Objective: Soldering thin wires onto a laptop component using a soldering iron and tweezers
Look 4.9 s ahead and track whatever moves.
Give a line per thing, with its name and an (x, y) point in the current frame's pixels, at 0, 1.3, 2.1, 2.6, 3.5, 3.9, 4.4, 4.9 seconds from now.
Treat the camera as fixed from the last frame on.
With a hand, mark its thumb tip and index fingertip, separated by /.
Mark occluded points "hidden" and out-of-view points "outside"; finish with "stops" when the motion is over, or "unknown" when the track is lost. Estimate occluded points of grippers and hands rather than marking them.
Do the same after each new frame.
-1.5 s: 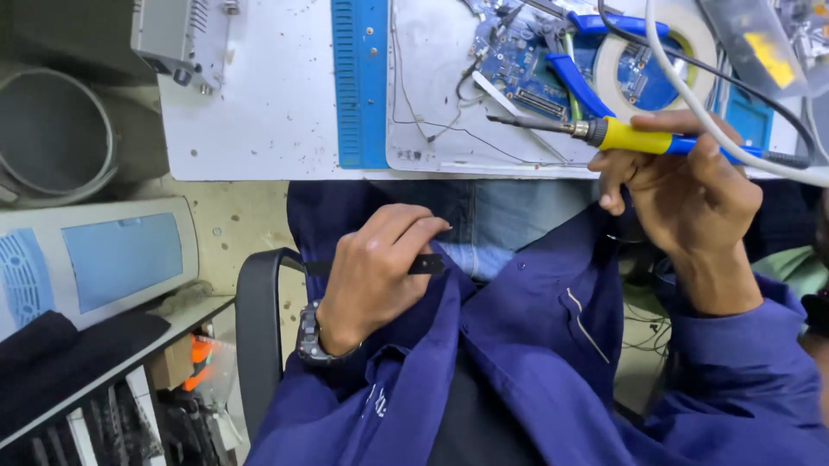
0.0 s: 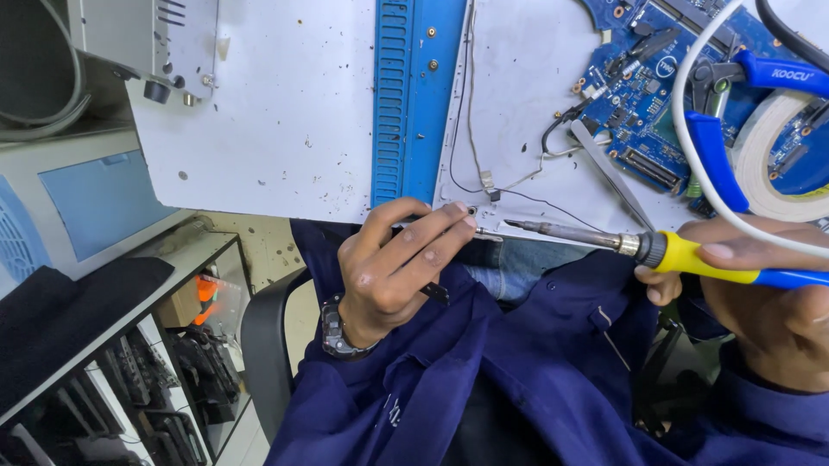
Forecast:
yellow and blue soldering iron: (693, 256) (700, 253) (776, 294) (809, 322) (746, 320) (735, 324) (724, 308) (711, 309)
long black plastic strip: (433, 290) (400, 304) (394, 303) (364, 283) (382, 277) (394, 299) (397, 306) (383, 306)
left hand: (453, 229)/(470, 221) (458, 266)/(438, 232) (392, 309)/(355, 300) (418, 284)/(335, 241) (463, 267)/(371, 240) (486, 285)/(401, 277) (488, 287)/(409, 287) (479, 292)/(407, 288)
right hand: (779, 287)/(706, 252) (821, 296)/(720, 245) (812, 331)/(773, 292) (824, 345)/(799, 303) (726, 329)/(743, 294) (704, 332)/(716, 298) (709, 315)/(719, 276) (696, 317)/(717, 285)

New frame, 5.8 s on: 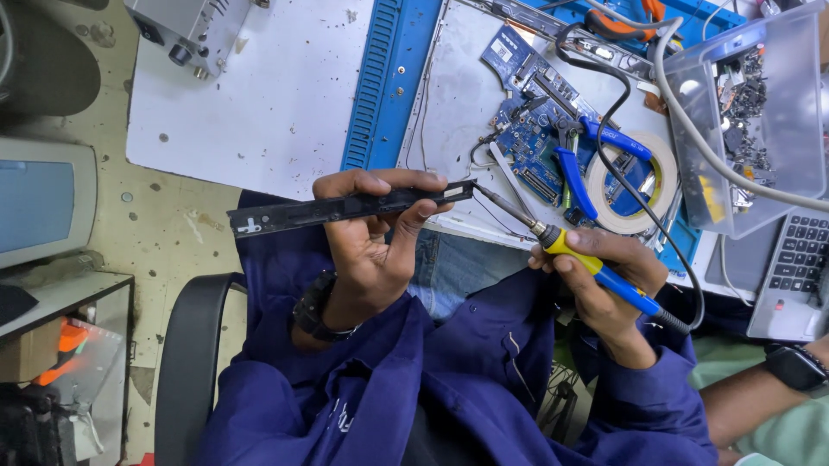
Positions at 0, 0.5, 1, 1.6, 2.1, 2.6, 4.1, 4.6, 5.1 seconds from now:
yellow and blue soldering iron: (576, 252) (575, 256) (575, 255) (578, 258) (576, 257) (586, 263) (577, 257) (578, 245) (587, 234)
long black plastic strip: (352, 207) (352, 209) (355, 210) (352, 208) (350, 204) (357, 220) (317, 191) (344, 233) (355, 208)
left hand: (426, 203)/(379, 192) (425, 203)/(379, 192) (428, 204)/(383, 195) (424, 200)/(380, 191) (423, 200)/(377, 189) (430, 209)/(384, 201) (394, 198)/(354, 183) (405, 220)/(368, 219) (412, 221)/(370, 207)
right hand: (562, 260)/(572, 240) (558, 262)/(572, 242) (558, 262)/(570, 243) (560, 267)/(573, 245) (556, 264)/(567, 243) (580, 271)/(584, 247) (570, 268)/(578, 243) (577, 262)/(585, 234) (598, 245)/(591, 225)

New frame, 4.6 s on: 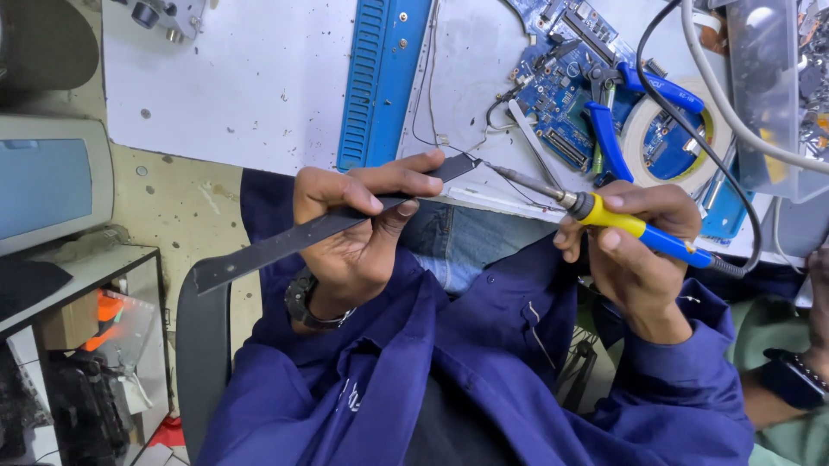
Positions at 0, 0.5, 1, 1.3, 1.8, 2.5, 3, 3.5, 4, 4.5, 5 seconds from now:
yellow and blue soldering iron: (609, 219) (620, 205) (615, 205) (612, 205) (605, 203) (602, 201) stops
long black plastic strip: (339, 220) (350, 191) (358, 178) (358, 177) (355, 180) (354, 181) (353, 180) (355, 181) (358, 184) (361, 187) (363, 189)
left hand: (407, 201)/(365, 203) (416, 202)/(367, 188) (406, 196)/(366, 179) (408, 193)/(367, 178) (407, 192)/(365, 180) (410, 190)/(366, 181) (408, 189)/(365, 180) (409, 190)/(367, 180) (411, 193)/(366, 183) (411, 196)/(368, 186) (411, 200)/(368, 190)
right hand: (607, 238)/(618, 206) (633, 218)/(625, 194) (633, 216)/(619, 194) (630, 213)/(613, 194) (625, 213)/(609, 194) (623, 208)/(604, 192) stops

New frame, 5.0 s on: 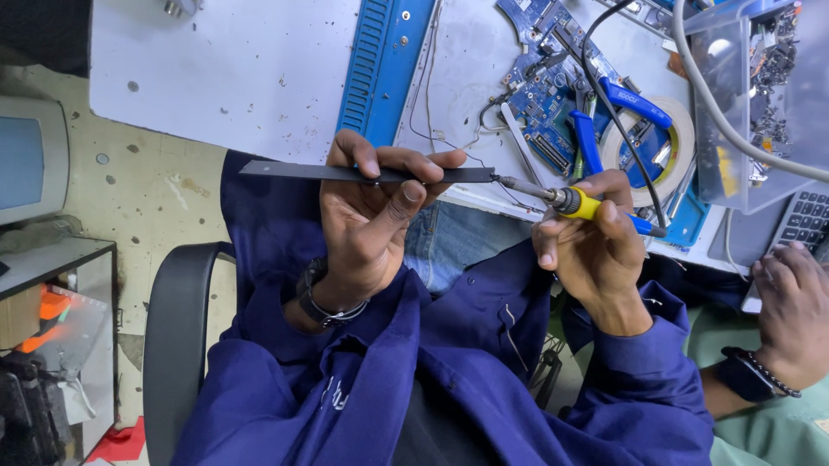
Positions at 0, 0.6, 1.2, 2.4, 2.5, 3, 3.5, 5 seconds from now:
yellow and blue soldering iron: (583, 205) (586, 209) (588, 216) (608, 216) (611, 217) (580, 209) (545, 206) (529, 203)
long black plastic strip: (368, 173) (379, 182) (388, 191) (336, 43) (313, 35) (296, 52) stops
left hand: (416, 186)/(372, 174) (423, 194)/(380, 183) (431, 203)/(389, 193) (310, 107)/(315, 73) (299, 104)/(302, 75) (424, 187)/(418, 170) (420, 162)/(414, 165) (409, 134)/(412, 150)
right hand: (605, 210)/(586, 197) (609, 212)/(588, 201) (614, 221)/(591, 209) (624, 230)/(612, 207) (625, 229)/(614, 207) (594, 220)/(579, 197) (540, 208)/(535, 190) (519, 220)/(520, 196)

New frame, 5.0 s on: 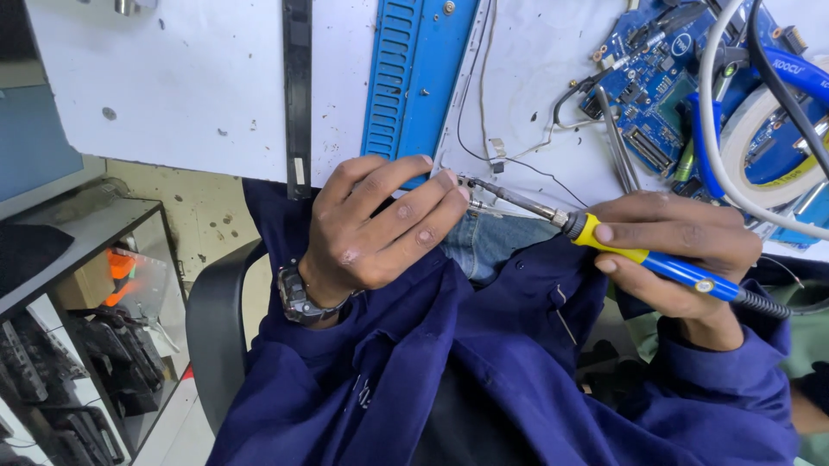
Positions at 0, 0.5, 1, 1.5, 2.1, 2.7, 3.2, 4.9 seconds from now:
yellow and blue soldering iron: (611, 242) (615, 244) (616, 245) (652, 237) (636, 223) (636, 216) (642, 216) (640, 142)
left hand: (457, 174)/(461, 195) (452, 172)/(461, 201) (468, 169)/(468, 190) (459, 170)/(462, 199) (455, 180)/(459, 204) (457, 184)/(459, 204) (455, 240)/(472, 216) (428, 172)/(456, 180)
right hand: (595, 262)/(599, 232) (604, 262)/(601, 250) (617, 266)/(595, 253) (648, 240)/(635, 213) (646, 208)/(616, 203) (643, 189)/(617, 199) (649, 192)/(623, 191) (668, 109)/(641, 103)

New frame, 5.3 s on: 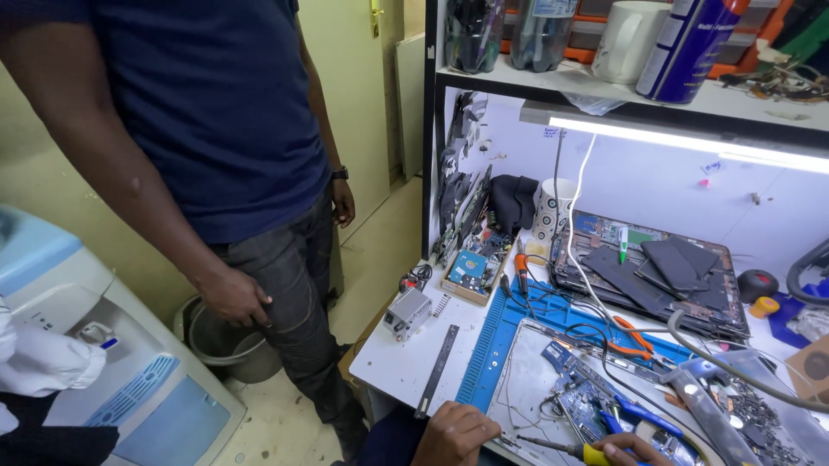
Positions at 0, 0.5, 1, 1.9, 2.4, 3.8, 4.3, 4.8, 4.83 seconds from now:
yellow and blue soldering iron: (601, 457) (608, 453) (610, 455) (616, 458) outside outside outside outside outside
left hand: (476, 427)/(499, 430) (479, 422)/(502, 427) (485, 420)/(502, 424) (495, 397)/(498, 404) (501, 408)/(504, 420) stops

